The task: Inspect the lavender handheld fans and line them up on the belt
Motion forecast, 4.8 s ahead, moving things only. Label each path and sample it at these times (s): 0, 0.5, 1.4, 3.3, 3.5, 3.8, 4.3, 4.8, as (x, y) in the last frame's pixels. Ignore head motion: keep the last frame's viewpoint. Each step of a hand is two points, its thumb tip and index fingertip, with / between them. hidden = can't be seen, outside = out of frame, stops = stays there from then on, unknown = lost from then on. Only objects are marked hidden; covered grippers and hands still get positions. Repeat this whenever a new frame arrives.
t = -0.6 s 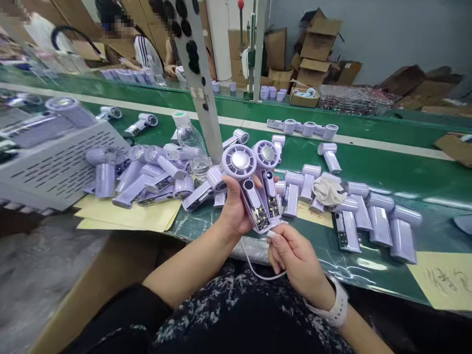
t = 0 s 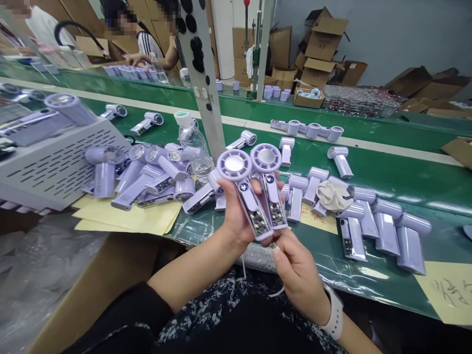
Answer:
lavender handheld fan: (244, 191) (247, 200) (217, 203) (135, 255) (120, 250) (163, 225) (253, 192) (273, 211)
lavender handheld fan: (271, 182) (271, 186) (239, 197) (165, 232) (149, 229) (178, 197) (327, 207) (328, 222)
white charging cable: (274, 293) (272, 284) (268, 280) stops
lavender handheld fan: (242, 141) (242, 141) (242, 141) (261, 137) (235, 136) (225, 179) (236, 181) (250, 183)
left hand: (223, 173)/(259, 195) (224, 201)/(264, 209) (197, 192)/(227, 211) (117, 242)/(158, 236) (111, 245)/(143, 235) (155, 230)/(178, 213) (254, 192)/(261, 199) (285, 234)/(285, 211)
right hand: (273, 243)/(274, 261) (275, 226)/(271, 249) (317, 176)/(319, 172) (242, 145)/(247, 145) (245, 146)/(245, 151) (233, 208)/(234, 190) (293, 241)/(298, 215) (315, 241)/(307, 225)

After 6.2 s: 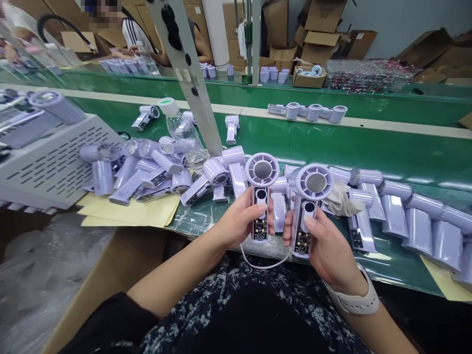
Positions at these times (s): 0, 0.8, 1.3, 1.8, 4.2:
lavender handheld fan: (261, 195) (266, 201) (276, 204) (273, 204) hidden
lavender handheld fan: (310, 206) (310, 212) (319, 210) (326, 215) hidden
left hand: (273, 204)/(269, 200) (270, 193)/(266, 193) (291, 227)/(288, 198) (278, 208)/(279, 191) (194, 190)/(193, 176)
right hand: (302, 213)/(294, 215) (325, 203)/(294, 210) (329, 202)/(309, 201) (339, 209)/(323, 202) (392, 140)/(394, 138)

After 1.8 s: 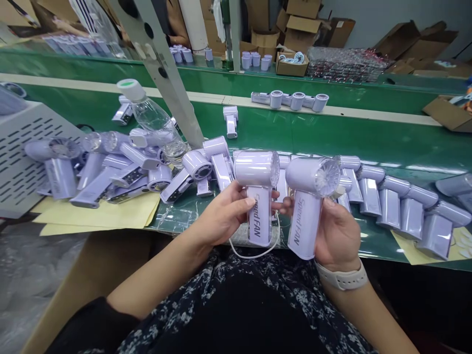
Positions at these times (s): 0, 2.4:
left hand: (262, 198)/(263, 181) (174, 187)/(172, 171)
right hand: (320, 195)/(305, 190) (368, 128)/(370, 126)

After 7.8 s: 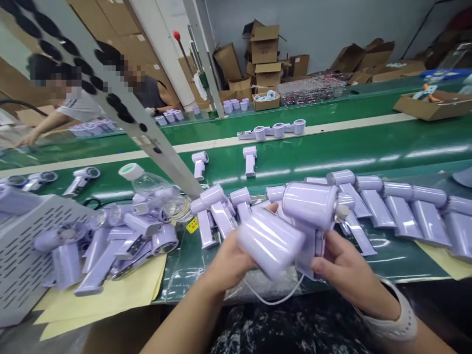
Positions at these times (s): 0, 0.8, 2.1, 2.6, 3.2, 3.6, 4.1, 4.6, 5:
lavender handheld fan: hidden (253, 230) (246, 232) (251, 235) (253, 233) (257, 231) (266, 242) (269, 237) (279, 242)
lavender handheld fan: (311, 224) (299, 225) (296, 229) (304, 234) (303, 235) (302, 234) (307, 240) (317, 237) (320, 238)
right hand: (299, 253)/(293, 227) (295, 243)/(286, 230) (294, 237)/(284, 238) (299, 241)/(289, 241) (299, 241)/(292, 242) (314, 231)/(292, 240) (316, 230)/(297, 234) (328, 221)/(309, 220) (320, 220)/(306, 213)

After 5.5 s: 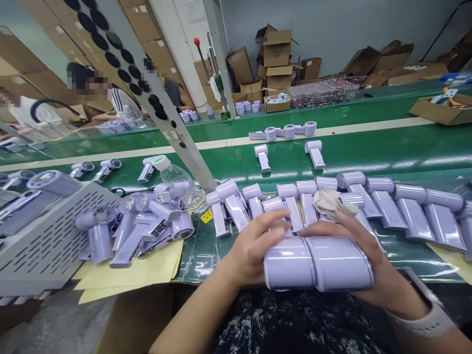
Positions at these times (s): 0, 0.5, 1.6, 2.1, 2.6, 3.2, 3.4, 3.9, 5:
white charging cable: (283, 285) (283, 285) (283, 285) (283, 285) (283, 285) (283, 289) (293, 302) (294, 294) (293, 298)
lavender handheld fan: (290, 260) (262, 245) hidden hidden hidden hidden hidden hidden hidden
lavender handheld fan: (339, 262) (402, 252) hidden hidden hidden hidden hidden hidden hidden
lavender handheld fan: (315, 153) (315, 153) hidden (335, 145) (285, 148) (282, 198) (271, 197) (277, 187) (271, 196)
lavender handheld fan: (262, 156) (262, 156) (262, 156) (262, 156) (259, 146) (271, 202) (258, 207) (258, 202) (251, 218)
left hand: (292, 272)/(277, 237) (269, 224)/(247, 193) unknown
right hand: (337, 278)/(332, 224) (405, 269)/(369, 181) unknown

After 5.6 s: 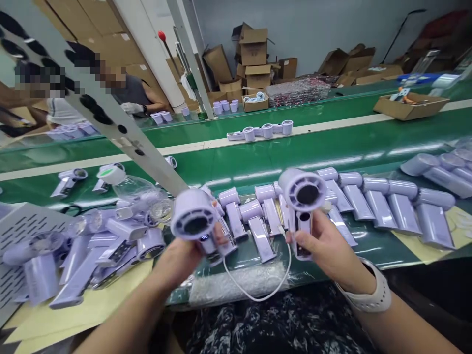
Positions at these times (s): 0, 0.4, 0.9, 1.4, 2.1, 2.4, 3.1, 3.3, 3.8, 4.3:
lavender handheld fan: (303, 209) (309, 216) (293, 220) (292, 227) (296, 223) (299, 222) (302, 226) (307, 231) (310, 230) (311, 234)
lavender handheld fan: (201, 226) (219, 226) (246, 222) (240, 227) (243, 223) (248, 223) (256, 231) (254, 234) (266, 234) (269, 239)
left hand: (199, 223)/(213, 216) (239, 246)/(237, 215) (263, 244)/(259, 220) (254, 235)/(253, 222) (255, 235)/(255, 219) (262, 235)/(255, 220) (266, 247)/(265, 224) (261, 232)/(271, 225) (264, 241)/(261, 218) (270, 247)/(260, 225)
right hand: (289, 230)/(286, 214) (296, 233)/(289, 218) (290, 239)/(282, 225) (290, 237)/(282, 234) (293, 233)/(285, 234) (299, 229)/(289, 231) (308, 218)/(292, 227) (307, 215)/(295, 235) (314, 213)/(297, 204) (309, 218)/(297, 207)

